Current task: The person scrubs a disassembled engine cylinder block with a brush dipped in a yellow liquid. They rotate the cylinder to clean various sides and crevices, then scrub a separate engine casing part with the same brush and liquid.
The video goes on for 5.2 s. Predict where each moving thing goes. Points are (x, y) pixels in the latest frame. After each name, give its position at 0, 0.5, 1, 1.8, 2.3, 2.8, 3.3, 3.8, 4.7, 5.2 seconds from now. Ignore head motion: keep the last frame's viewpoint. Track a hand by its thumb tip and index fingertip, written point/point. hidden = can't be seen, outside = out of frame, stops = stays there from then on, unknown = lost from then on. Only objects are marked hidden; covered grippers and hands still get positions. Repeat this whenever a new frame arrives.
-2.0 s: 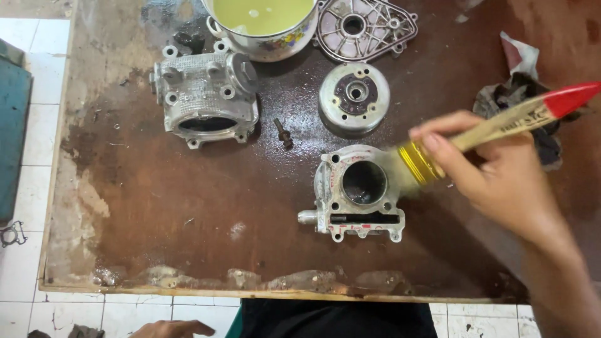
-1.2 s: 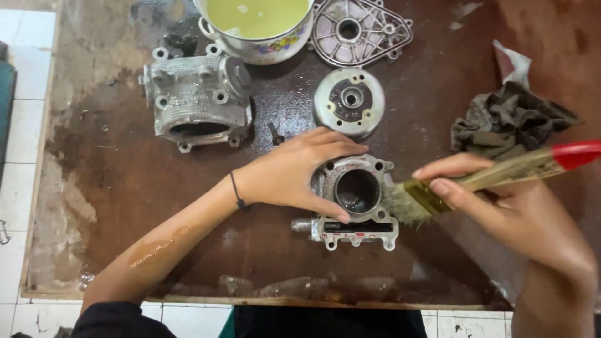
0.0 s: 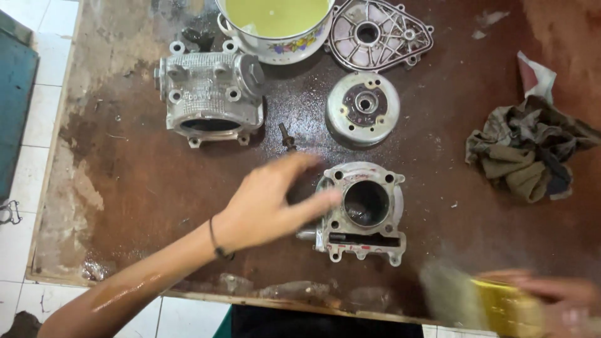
wooden paintbrush with red tip: (512, 308) (432, 179) (461, 220) (451, 280) (488, 281) (493, 269) (493, 240) (508, 217) (492, 194) (503, 204)
finned engine cylinder block: (362, 212) (367, 204) (371, 213) (378, 212) (376, 212) (377, 209) (381, 197) (384, 200) (369, 199) (370, 199)
left hand: (337, 198)/(320, 146) (338, 258)/(339, 153) (351, 260)/(352, 181) (346, 262)/(357, 174) (341, 263)/(356, 174) (345, 260)/(355, 173) (344, 241)/(351, 151) (343, 239)/(344, 168) (340, 248)/(315, 209) (344, 238)/(308, 211)
right hand: (486, 294)/(485, 265) (413, 182)/(409, 194) (440, 211)/(434, 227) (453, 307)/(435, 265) (479, 274)/(471, 250) (503, 260)/(496, 252) (488, 228)/(479, 222) (513, 211)/(501, 204) (453, 193)/(441, 191) (449, 208)/(439, 191)

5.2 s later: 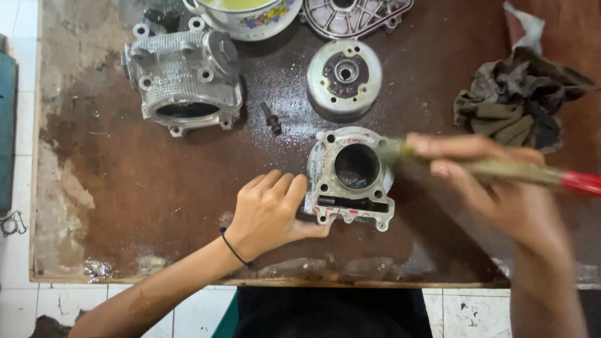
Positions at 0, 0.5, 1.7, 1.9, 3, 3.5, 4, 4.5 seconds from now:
wooden paintbrush with red tip: (484, 167) (489, 170) (462, 235) (352, 222) (308, 267) (321, 272) (345, 262) (348, 204)
left hand: (332, 220)/(293, 197) (331, 222)/(288, 202) (298, 215)/(277, 203) (294, 216)/(283, 198) (286, 218)/(305, 180) (272, 194)/(287, 168) (287, 211)/(297, 181) (289, 211)/(294, 177)
right hand: (432, 178)/(420, 162) (454, 162)/(448, 156) (403, 203)/(404, 197) (327, 209)/(330, 199) (300, 271)/(300, 251) (312, 273)/(311, 255) (334, 246)/(328, 243) (317, 206)/(328, 224)

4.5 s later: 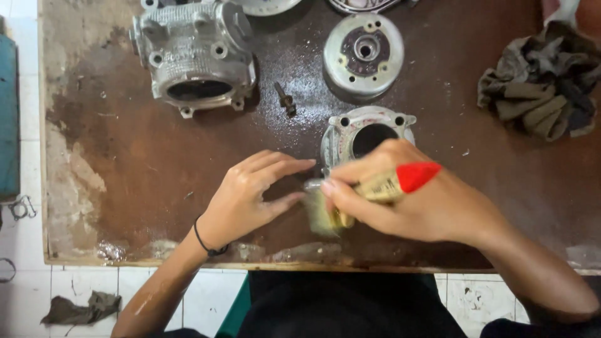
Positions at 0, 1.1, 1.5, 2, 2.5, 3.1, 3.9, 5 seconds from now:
wooden paintbrush with red tip: (366, 192) (353, 170) (352, 194) (357, 153) (378, 165) (376, 193) (358, 147) (358, 162)
finned engine cylinder block: (368, 155) (364, 150) (366, 152) (360, 172) (369, 153) stops
left hand: (301, 198)/(307, 163) (306, 210)/(301, 158) (306, 209)/(308, 154) (310, 207)/(305, 155) (307, 222)/(301, 193) (302, 253)/(315, 213) (275, 241)/(274, 187) (308, 221)/(301, 180)
right hand: (334, 194)/(343, 213) (313, 168)/(346, 197) (319, 181)/(342, 208) (324, 156)/(335, 182) (340, 164)/(347, 187) (334, 184)/(338, 198) (328, 151)/(335, 173) (320, 152)/(336, 179)

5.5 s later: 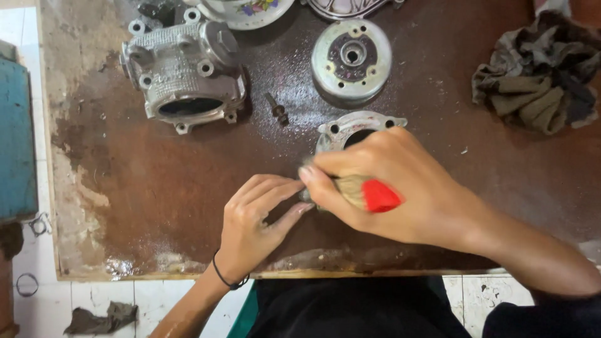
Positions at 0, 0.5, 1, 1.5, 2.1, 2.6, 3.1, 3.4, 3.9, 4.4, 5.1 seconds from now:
wooden paintbrush with red tip: (349, 188) (357, 182) (340, 185) (335, 160) (321, 205) (323, 260) (335, 262) (370, 270) (406, 255) (434, 228) (524, 201)
finned engine cylinder block: (359, 153) (363, 154) (363, 151) (368, 159) (368, 159) (368, 159) (368, 159) (366, 154) (378, 156) (378, 153) (370, 156)
left hand: (306, 203)/(301, 181) (305, 204)/(300, 182) (302, 202)/(294, 185) (301, 202)/(286, 178) (278, 191)/(272, 168) (280, 190)/(288, 170) (287, 196)/(284, 154) (304, 206)/(307, 173) (317, 211)/(318, 176) (321, 209)/(318, 174) (343, 212)/(317, 157)
right hand: (309, 172)/(330, 192) (317, 186)/(331, 206) (303, 170)/(334, 191) (294, 160)/(326, 182) (289, 194)/(319, 207) (308, 249)/(332, 256) (321, 275)/(328, 255) (364, 278)/(368, 261) (373, 232)/(371, 247) (406, 199)/(396, 213) (513, 180)/(493, 188)

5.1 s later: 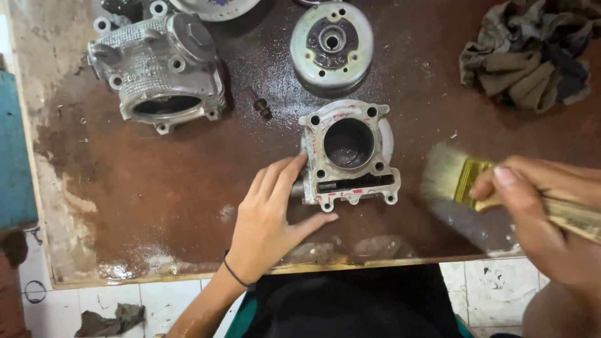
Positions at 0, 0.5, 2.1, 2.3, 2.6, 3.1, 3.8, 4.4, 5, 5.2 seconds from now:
wooden paintbrush with red tip: (512, 192) (435, 175) hidden hidden outside outside outside outside outside outside
finned engine cylinder block: (348, 155) (344, 160) (291, 148) (295, 149) (295, 173) (294, 181) (297, 189) (318, 195) (365, 174) (349, 187)
left hand: (331, 211)/(301, 157) (332, 205)/(301, 179) (311, 191)/(275, 93) (312, 186)/(282, 96) (303, 198)/(286, 125) (303, 204)/(283, 133) (290, 218)/(297, 134) (311, 157)/(366, 148) (377, 250)/(372, 145) (393, 238)/(389, 143)
right hand: (500, 172)/(481, 180) (387, 210)/(418, 192) unknown

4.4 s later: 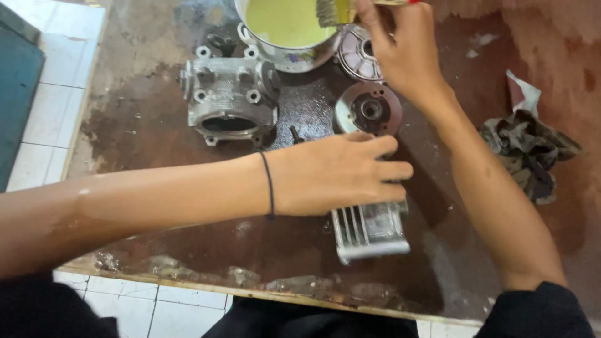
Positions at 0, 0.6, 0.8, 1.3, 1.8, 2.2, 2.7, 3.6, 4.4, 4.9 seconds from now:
wooden paintbrush with red tip: (357, 7) (350, 11) (344, 13) (365, 14) (366, 20) (391, 29) (470, 213) (424, 263) (428, 276) (424, 265)
finned engine cylinder block: (369, 214) (412, 202) (395, 211) (394, 212) (387, 204) (383, 203) (387, 201) (385, 207) (371, 211) (366, 209)
left hand: (355, 188)/(401, 190) (399, 269)/(413, 187) (408, 263)/(429, 187) (355, 253)/(439, 221) (364, 242)/(357, 164) (347, 230)/(363, 164) (366, 231)/(380, 161) (350, 240)/(385, 172) (339, 247)/(364, 177) (335, 247)/(353, 174)
right hand: (358, 7)/(361, 15) (344, 14)/(342, 13) (336, 14)/(339, 19) (354, 18)/(355, 14) (361, 29)/(360, 18) (387, 27)/(386, 29) (475, 208)/(469, 186) (408, 259)/(395, 232) (398, 277)/(387, 251) (394, 248)/(383, 223)

